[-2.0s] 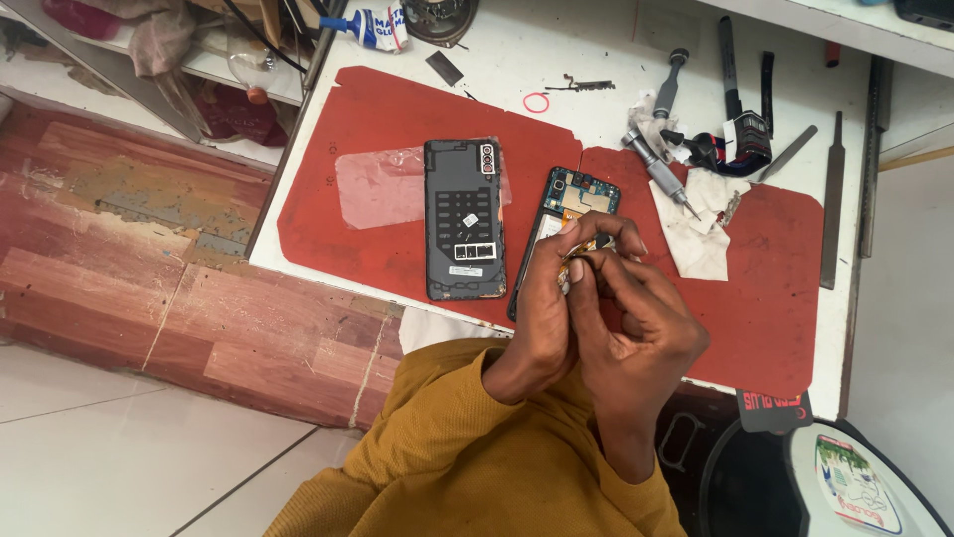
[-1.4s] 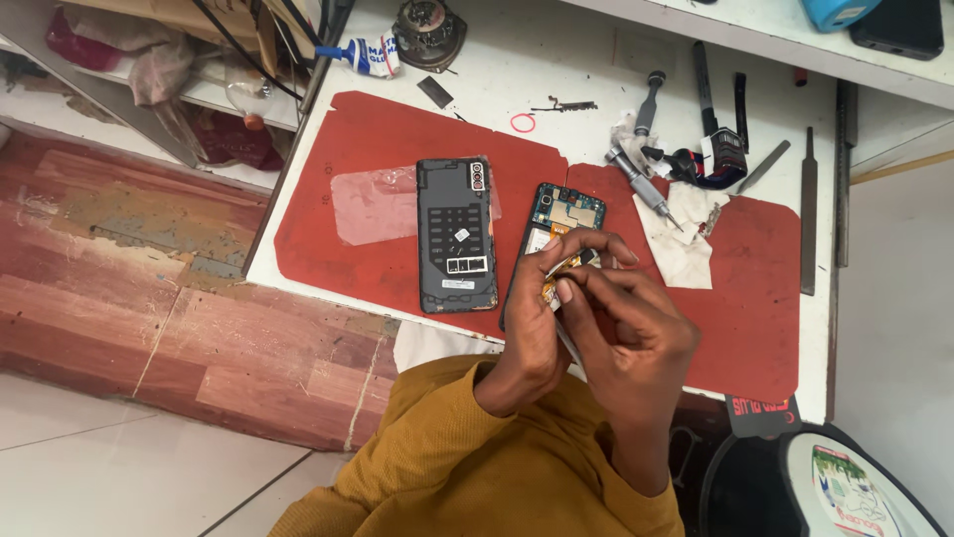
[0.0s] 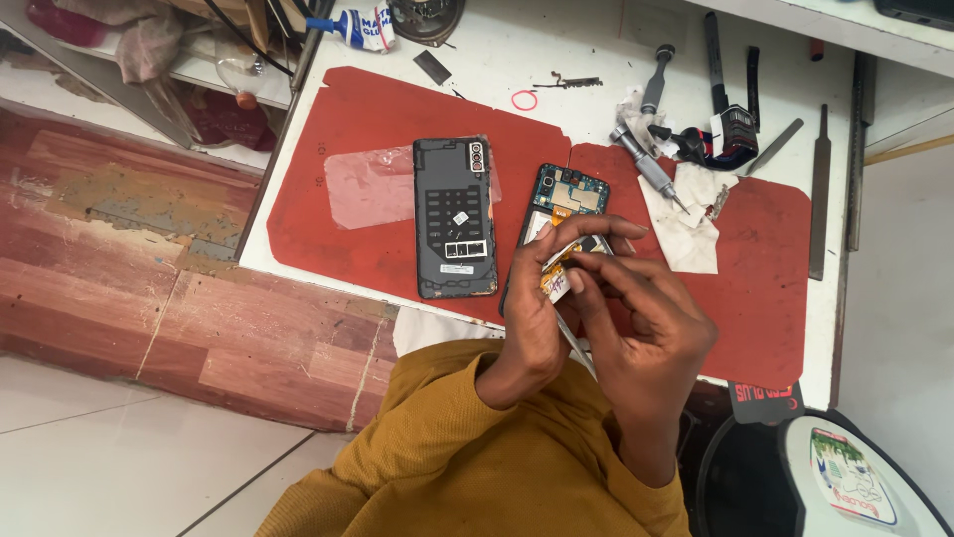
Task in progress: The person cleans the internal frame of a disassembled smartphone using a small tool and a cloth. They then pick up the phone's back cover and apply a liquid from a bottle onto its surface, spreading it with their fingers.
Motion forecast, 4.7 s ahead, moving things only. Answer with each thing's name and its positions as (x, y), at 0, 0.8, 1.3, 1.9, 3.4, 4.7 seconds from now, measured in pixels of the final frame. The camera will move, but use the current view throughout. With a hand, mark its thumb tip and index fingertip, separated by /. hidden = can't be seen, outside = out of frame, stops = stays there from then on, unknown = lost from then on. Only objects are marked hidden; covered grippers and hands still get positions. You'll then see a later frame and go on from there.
white phone midframe: (574, 306) (596, 319) (659, 325) (655, 328) (609, 305) (609, 254)
small dark flat scraping tool: hidden (632, 263) (705, 292) (706, 303) hidden hidden
left hand: (535, 228)/(625, 235) (542, 222)/(631, 226) (623, 250)/(643, 237) (612, 271)/(625, 243) (538, 238)/(631, 227) (561, 246)/(650, 271)
right hand: (578, 273)/(589, 248) (640, 274)/(645, 251) (715, 295)/(717, 285) (718, 306)/(722, 299) (624, 264)/(641, 246) (595, 266)/(607, 249)

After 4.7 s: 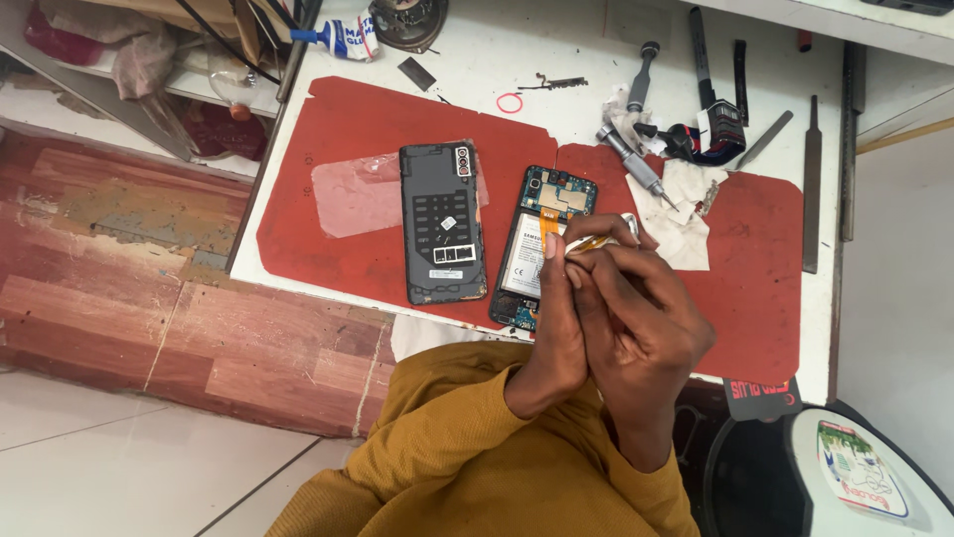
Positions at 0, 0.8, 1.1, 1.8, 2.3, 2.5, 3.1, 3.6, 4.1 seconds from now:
white phone midframe: (593, 254) (577, 277) (581, 262) (581, 285) (614, 321) (625, 319) (702, 314) (657, 310) (652, 310)
small dark flat scraping tool: hidden hidden hidden hidden hidden hidden (801, 352) (770, 356) hidden
left hand: (545, 248)/(635, 269) (546, 244)/(623, 239) (545, 243)/(632, 239) (549, 245)/(631, 237) (574, 246)/(635, 217) (568, 232)/(646, 204) (567, 217)/(597, 197) (598, 246)/(608, 219) (592, 233)/(583, 235)
right hand: (579, 266)/(590, 249) (598, 259)/(616, 241) (583, 270)/(598, 254) (610, 258)/(629, 239) (720, 285)/(703, 266) (808, 300)/(765, 316) (714, 307)/(780, 341) (680, 304)/(746, 341) (672, 306)/(726, 344)

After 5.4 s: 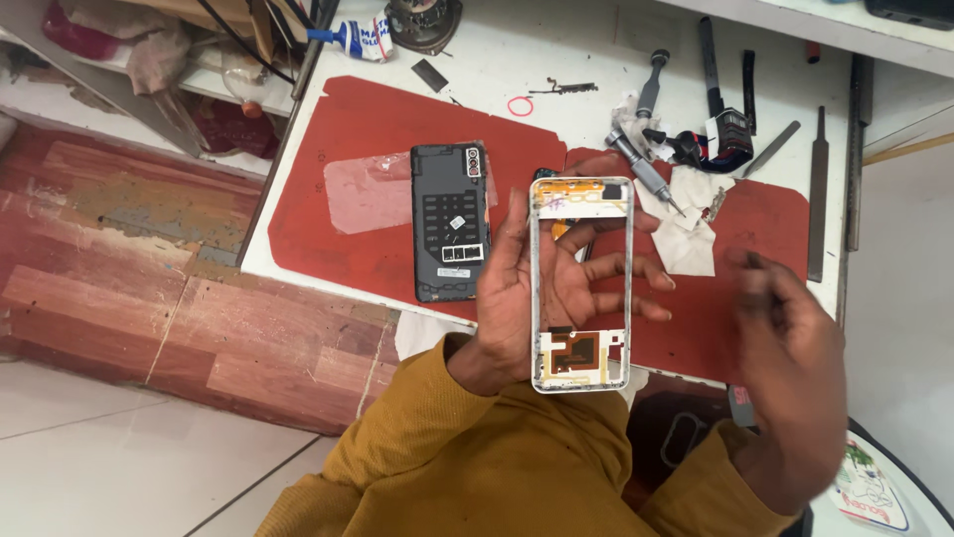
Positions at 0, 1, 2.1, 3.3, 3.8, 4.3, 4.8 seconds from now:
white phone midframe: (581, 285) (583, 319) (564, 324) (558, 329) stops
left hand: (511, 198)/(613, 191) (557, 223)/(640, 209) (557, 229)/(621, 279) (555, 229)/(619, 232) (565, 224)/(636, 268) (565, 232)/(624, 244) (572, 226)/(640, 235)
right hand: (742, 269)/(726, 271) (613, 253)/(626, 231) (595, 255)/(597, 229) (590, 265)/(593, 243) (593, 260)/(600, 244) (596, 265)/(602, 249) (595, 266)/(604, 251)

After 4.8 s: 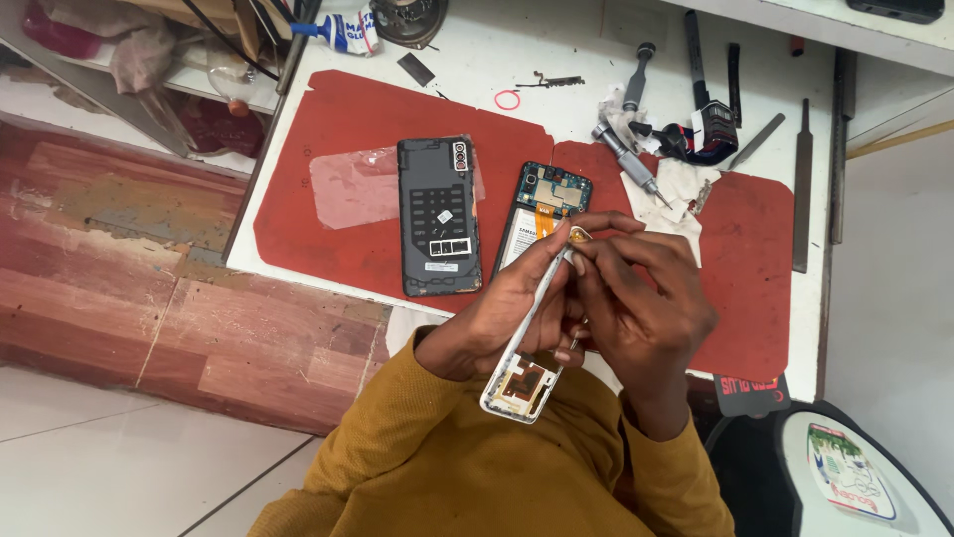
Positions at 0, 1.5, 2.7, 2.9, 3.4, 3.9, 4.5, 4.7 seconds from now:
white phone midframe: (543, 325) (543, 325) (576, 325) (567, 329) (501, 321) (536, 326) (541, 270) (540, 264)
left hand: (561, 217)/(629, 226) (562, 220)/(635, 229) (564, 214)/(668, 216) (567, 220)/(672, 212) (476, 231)/(535, 213) (490, 219)/(574, 213) (494, 186)/(560, 149) (490, 187)/(548, 149)
right hand: (584, 257)/(594, 242) (579, 279)/(584, 260) (643, 270)/(663, 250) (614, 262)/(636, 245) (727, 249)/(716, 266) (641, 271)/(670, 284) (646, 273)/(641, 262) (662, 265)/(673, 244)

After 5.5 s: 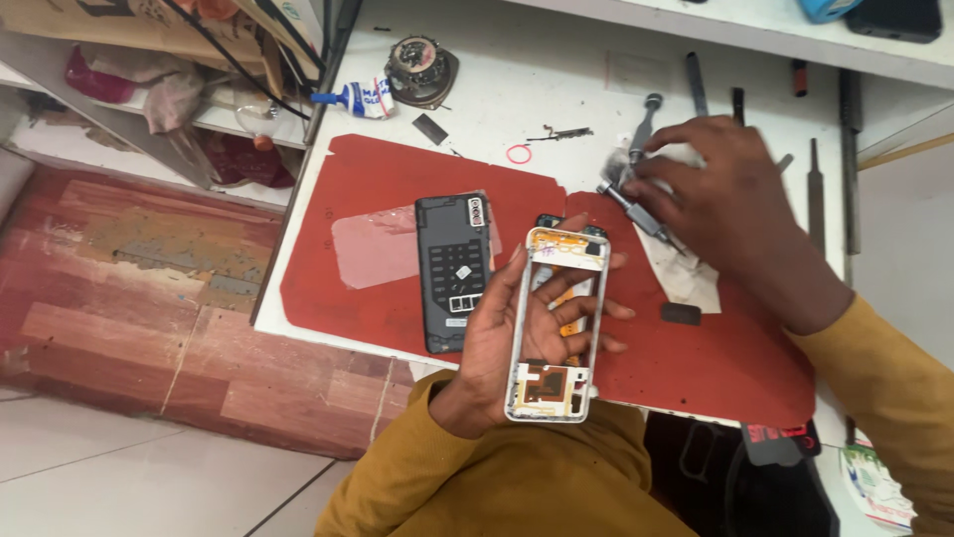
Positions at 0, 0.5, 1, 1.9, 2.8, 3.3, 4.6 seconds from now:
white phone midframe: (558, 325) (583, 330) (588, 323) (591, 348) (583, 345) (570, 333) (601, 333)
small crumpled white cloth: (620, 169) (590, 248) (585, 247) hidden (584, 272) (613, 241) (657, 254)
left hand: (515, 249)/(586, 219) (552, 247)/(628, 252) (530, 239)/(630, 259) (521, 280)/(602, 243) (520, 258)/(628, 253) (610, 324)/(611, 208) (550, 282)/(642, 231)
right hand: (639, 184)/(642, 175) (597, 251)/(596, 224) (609, 285)/(584, 252) (622, 336)/(600, 292) (606, 293)/(593, 272) (625, 282)/(612, 250) (651, 279)/(655, 260)

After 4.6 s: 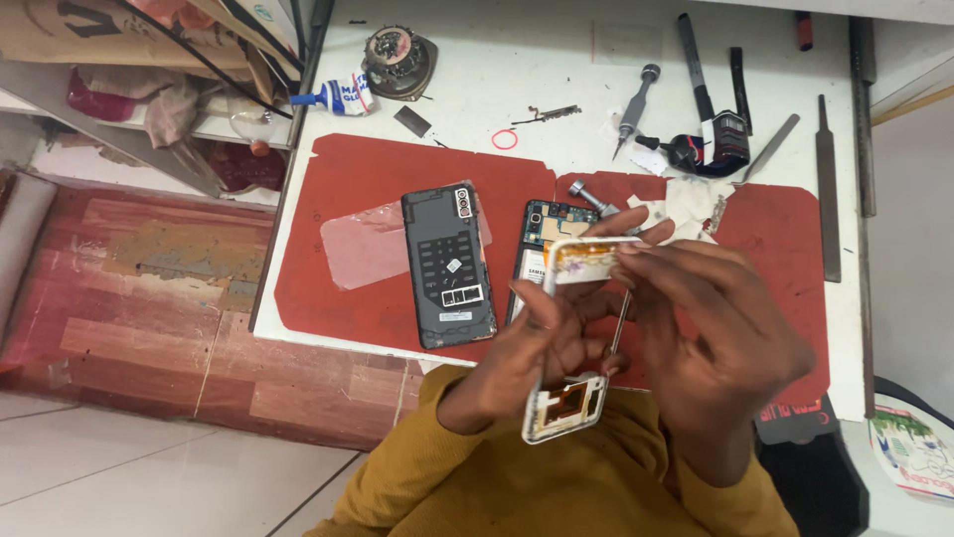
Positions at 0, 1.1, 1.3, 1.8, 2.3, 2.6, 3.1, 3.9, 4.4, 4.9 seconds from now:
white phone midframe: (578, 336) (576, 314) (578, 318) (577, 282) (559, 261) (529, 237) (532, 227) (518, 233) (494, 221) (497, 218)
small crumpled white cloth: (629, 251) hidden hidden (580, 353) (543, 358) (522, 361) (552, 343) (530, 345) (611, 328) (605, 282)
left hand: (513, 290)/(624, 220) (550, 229)/(617, 217) (563, 229)/(617, 232) (528, 190)/(599, 191) (514, 189)/(551, 131) (460, 159)/(513, 122) (453, 176)/(500, 104) (427, 189)/(468, 126) (389, 167)/(444, 120) (430, 220)/(541, 149)
right hand: (632, 273)/(632, 255) (581, 335)/(558, 314) (591, 309)/(561, 297) (581, 376)/(581, 363) (561, 332)/(573, 308) (530, 365)/(531, 347) (556, 347)/(564, 326) (538, 341)/(541, 322) (622, 329)/(630, 314) (600, 287)/(617, 279)

